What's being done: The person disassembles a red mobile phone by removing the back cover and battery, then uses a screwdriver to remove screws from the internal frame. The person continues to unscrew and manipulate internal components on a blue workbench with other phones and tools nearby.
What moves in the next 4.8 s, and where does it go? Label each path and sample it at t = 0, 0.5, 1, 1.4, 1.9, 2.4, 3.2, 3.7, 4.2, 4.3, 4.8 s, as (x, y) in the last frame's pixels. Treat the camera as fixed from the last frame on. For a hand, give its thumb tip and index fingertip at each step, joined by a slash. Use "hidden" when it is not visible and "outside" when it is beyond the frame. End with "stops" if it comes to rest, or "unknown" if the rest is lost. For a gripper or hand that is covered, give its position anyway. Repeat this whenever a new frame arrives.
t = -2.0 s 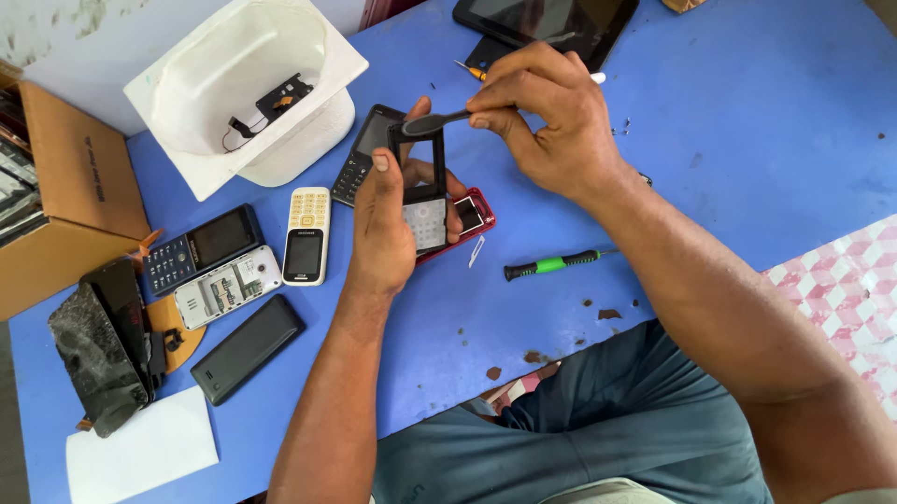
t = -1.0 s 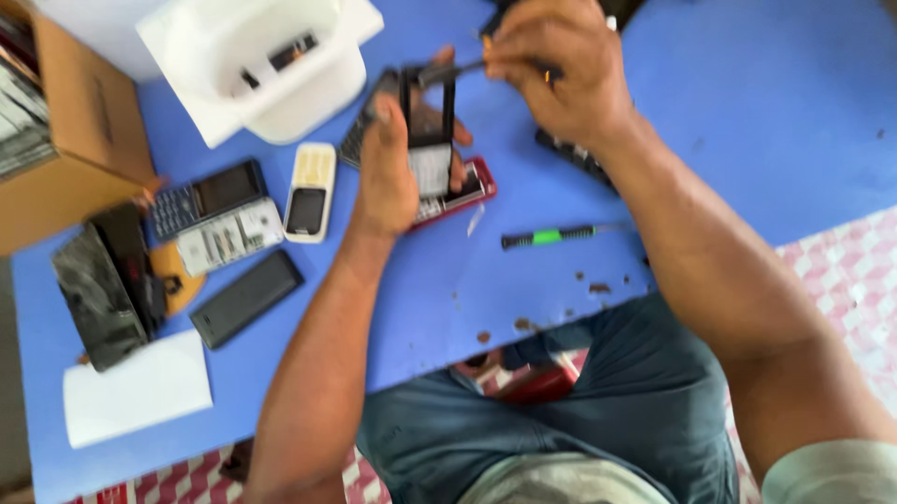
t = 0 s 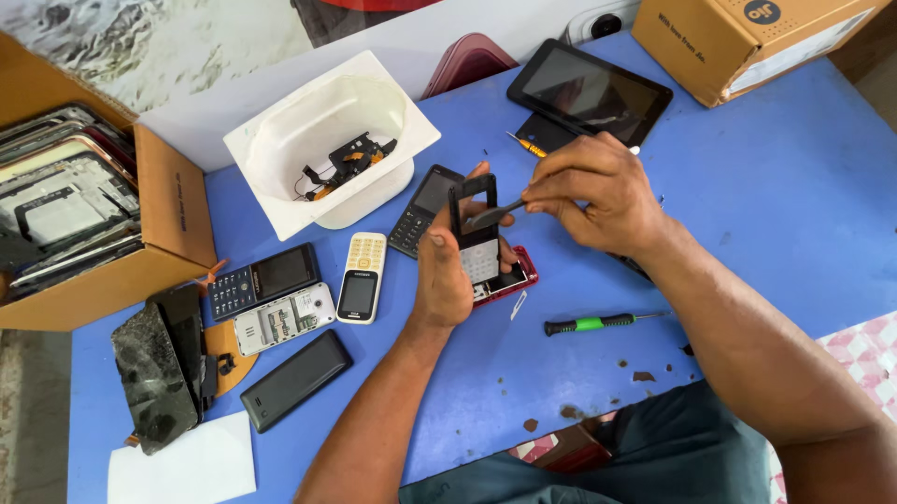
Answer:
black phone front cover with keypad: (476, 231) (473, 211) (496, 209) (507, 204) (484, 196) (492, 201) (526, 229) (591, 128) (520, 191) (506, 203) (493, 212)
red mobile phone: (502, 277) (502, 277) (502, 277) (502, 277) (502, 277) (502, 277) (502, 277) (502, 268) (477, 214) (483, 222) (475, 217)
black and white toothbrush: (533, 197) (552, 193) (555, 189) (567, 145) (585, 141) (553, 175) (537, 157) stops
left hand: (432, 238)/(482, 171) (486, 236)/(466, 161) (504, 225)/(482, 161) (509, 226)/(487, 162) (491, 218)/(464, 154) (498, 213)/(471, 150) (529, 238)/(500, 168) (504, 281)/(484, 242) (474, 217)/(454, 171) (484, 225)/(461, 179) (470, 229)/(446, 172)
right hand: (526, 209)/(527, 202) (542, 207)/(539, 203) (562, 190)/(546, 190) (559, 153)/(565, 144) (575, 141)/(576, 134) (545, 178)/(549, 169) (552, 256)/(521, 216) (612, 113)/(561, 111) (509, 226)/(525, 165) (500, 237)/(513, 178) (497, 248)/(493, 184)

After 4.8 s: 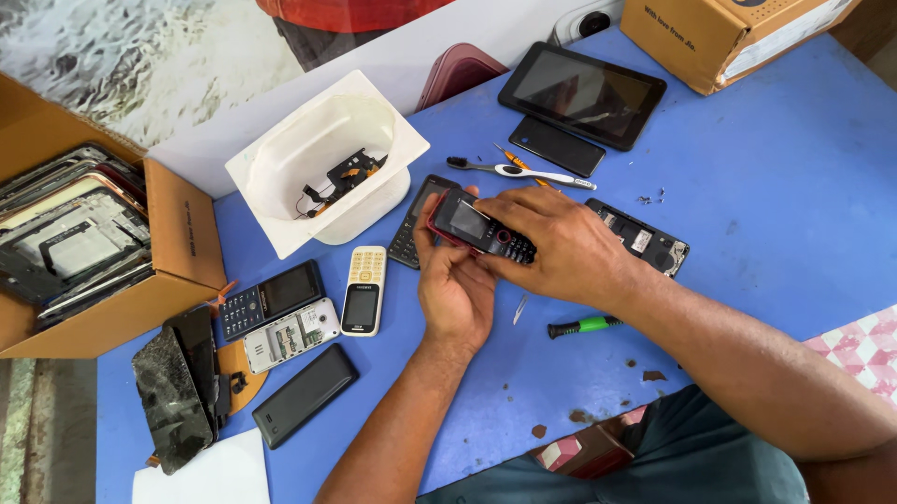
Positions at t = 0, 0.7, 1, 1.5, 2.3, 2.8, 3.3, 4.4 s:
black phone front cover with keypad: (482, 230) (474, 235) (471, 237) (453, 234) hidden hidden (454, 232) hidden
red mobile phone: (462, 237) (458, 243) (456, 246) (446, 229) (466, 226) (471, 245) (448, 245) (470, 233)
left hand: (461, 248)/(435, 194) (464, 258)/(422, 196) (460, 261)/(424, 195) (415, 226)/(403, 186) (448, 243)/(435, 218) (485, 253)/(467, 230) (423, 208)/(439, 213) (453, 226)/(452, 199)
right hand: (488, 264)/(478, 203) (490, 268)/(480, 214) (485, 272)/(479, 223) (497, 235)/(492, 223) (516, 221)/(507, 197) (506, 243)/(504, 219) (490, 277)/(471, 238) (508, 217)/(495, 184)

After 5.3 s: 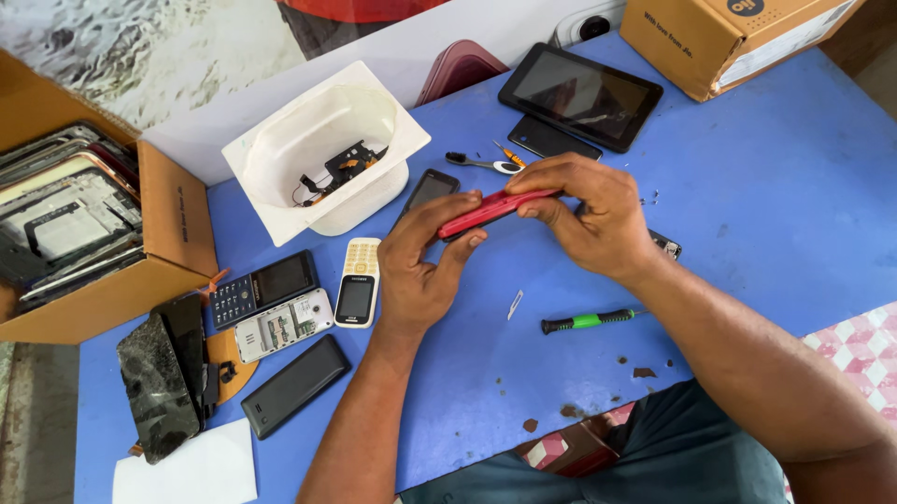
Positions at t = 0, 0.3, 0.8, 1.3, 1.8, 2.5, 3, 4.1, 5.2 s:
black phone front cover with keypad: hidden (497, 235) (495, 236) (493, 233) (491, 230) (467, 226) (451, 212) hidden hidden
red mobile phone: (495, 211) (494, 230) (492, 230) (492, 236) (487, 226) (469, 221) (452, 208) (497, 242) (482, 274)
black and white toothbrush: (505, 167) (505, 167) (505, 167) (505, 167) (505, 167) (505, 167) (505, 167) hidden (570, 141)
left hand: (486, 234)/(474, 199) (499, 246)/(483, 216) (500, 250)/(481, 215) (497, 247)/(484, 220) (493, 236)/(480, 213) (434, 206)/(434, 187) (456, 211)/(437, 187) (469, 215)/(470, 201) (493, 271)/(452, 221)
right hand: (517, 207)/(517, 183) (506, 237)/(501, 206) (502, 244)/(496, 211) (506, 242)/(505, 219) (513, 234)/(509, 197) (500, 238)/(490, 226) (507, 232)/(491, 205) (503, 223)/(491, 189) (571, 152)/(570, 134)

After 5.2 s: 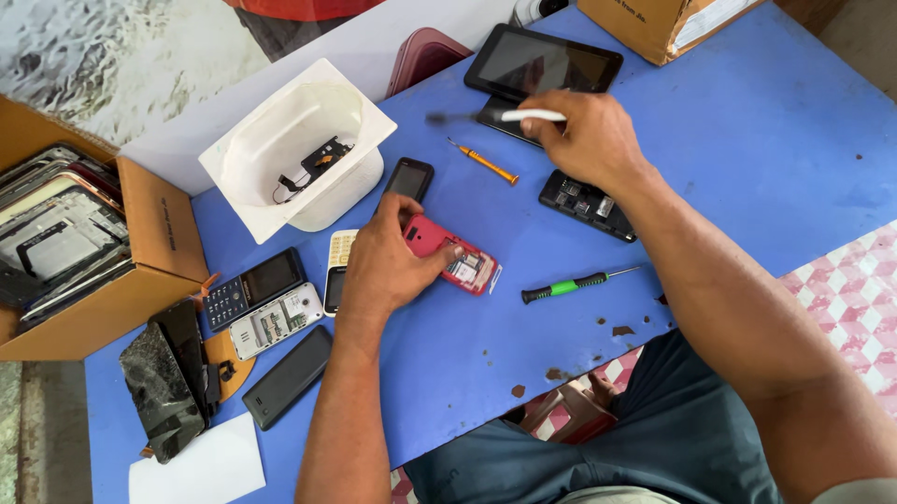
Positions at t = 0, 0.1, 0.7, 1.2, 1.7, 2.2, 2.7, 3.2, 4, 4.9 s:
red mobile phone: (450, 255) (451, 254) (470, 263) (480, 264) (484, 284) (478, 294) (480, 298) stops
orange screwdriver: (485, 162) (485, 162) (491, 128) (679, 152) (693, 134) (691, 136) (627, 184) (697, 139) (691, 136) (679, 137)
left hand: (460, 251)/(417, 206) (461, 249)/(412, 215) (469, 303)/(443, 252) (487, 303)/(464, 255) (484, 319)/(470, 267) (497, 323)/(461, 273) (514, 288)/(482, 258) (507, 307)/(495, 262) (508, 318)/(482, 272) (509, 316)/(481, 272)
right hand: (527, 129)/(525, 112) (534, 120)/(533, 104) (521, 113)/(523, 99) (713, 123)/(765, 109) (723, 115)/(764, 106) (723, 115)/(762, 107) (665, 166)/(705, 160) (725, 118)/(762, 112) (721, 114)/(756, 107) (707, 120)/(741, 110)

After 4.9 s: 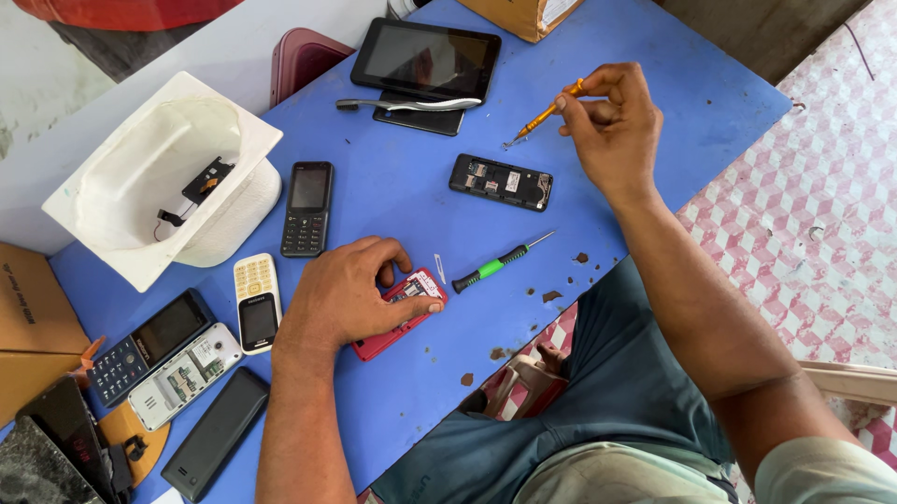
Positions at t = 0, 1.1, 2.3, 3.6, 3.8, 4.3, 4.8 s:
orange screwdriver: (548, 111) (535, 109) (578, 106) (439, 235) (442, 235) (451, 248) (457, 244)
left hand: (436, 315)/(398, 278) (430, 247)/(412, 227) (482, 164)/(468, 157) (381, 273)/(367, 265) (380, 271)/(368, 264) (377, 265)/(371, 265) (387, 271)/(374, 256)
right hand: (566, 95)/(591, 82) (556, 90)/(580, 75) (600, 80)/(613, 61) (450, 228)/(494, 195) (451, 228)/(495, 199) (441, 255)/(475, 227) (453, 253)/(486, 221)

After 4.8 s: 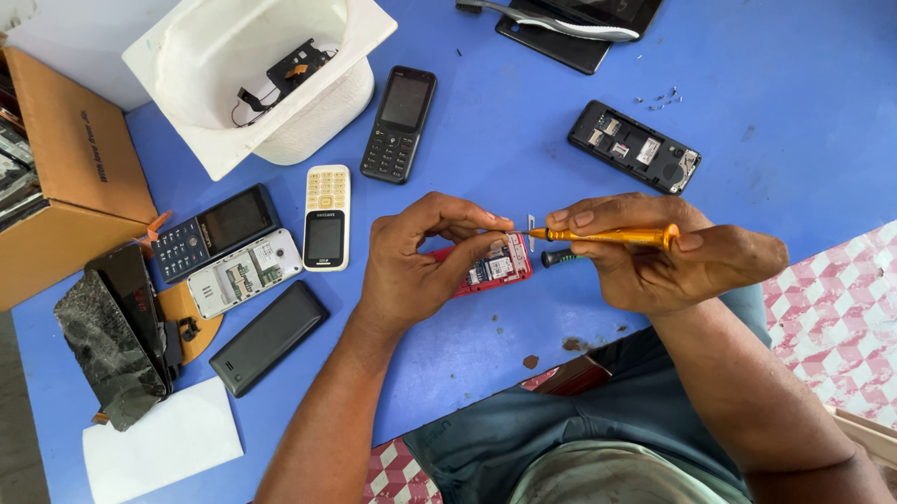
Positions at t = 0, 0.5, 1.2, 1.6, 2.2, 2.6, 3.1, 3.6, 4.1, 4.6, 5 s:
orange screwdriver: (596, 235) (598, 237) (602, 237) (599, 238) (603, 235) (603, 235) (598, 222) (593, 227) (590, 227) (561, 205) (556, 206)
left hand: (498, 239)/(490, 218) (496, 237)/(491, 226) (496, 237)/(491, 228) (495, 237)/(493, 228) (499, 241)/(492, 223) (499, 240)/(491, 222) (494, 231)/(488, 210) (492, 233)/(484, 205) (494, 239)/(484, 196) (484, 313)/(485, 228) (483, 310)/(484, 233)
right hand: (584, 242)/(648, 223) (588, 241)/(667, 229) (592, 240)/(661, 225) (586, 241)/(653, 221) (595, 239)/(668, 221) (592, 239)/(675, 219) (594, 223)/(671, 204) (593, 226)/(676, 217) (591, 227)/(671, 210) (558, 214)/(597, 183) (555, 212)/(597, 180)

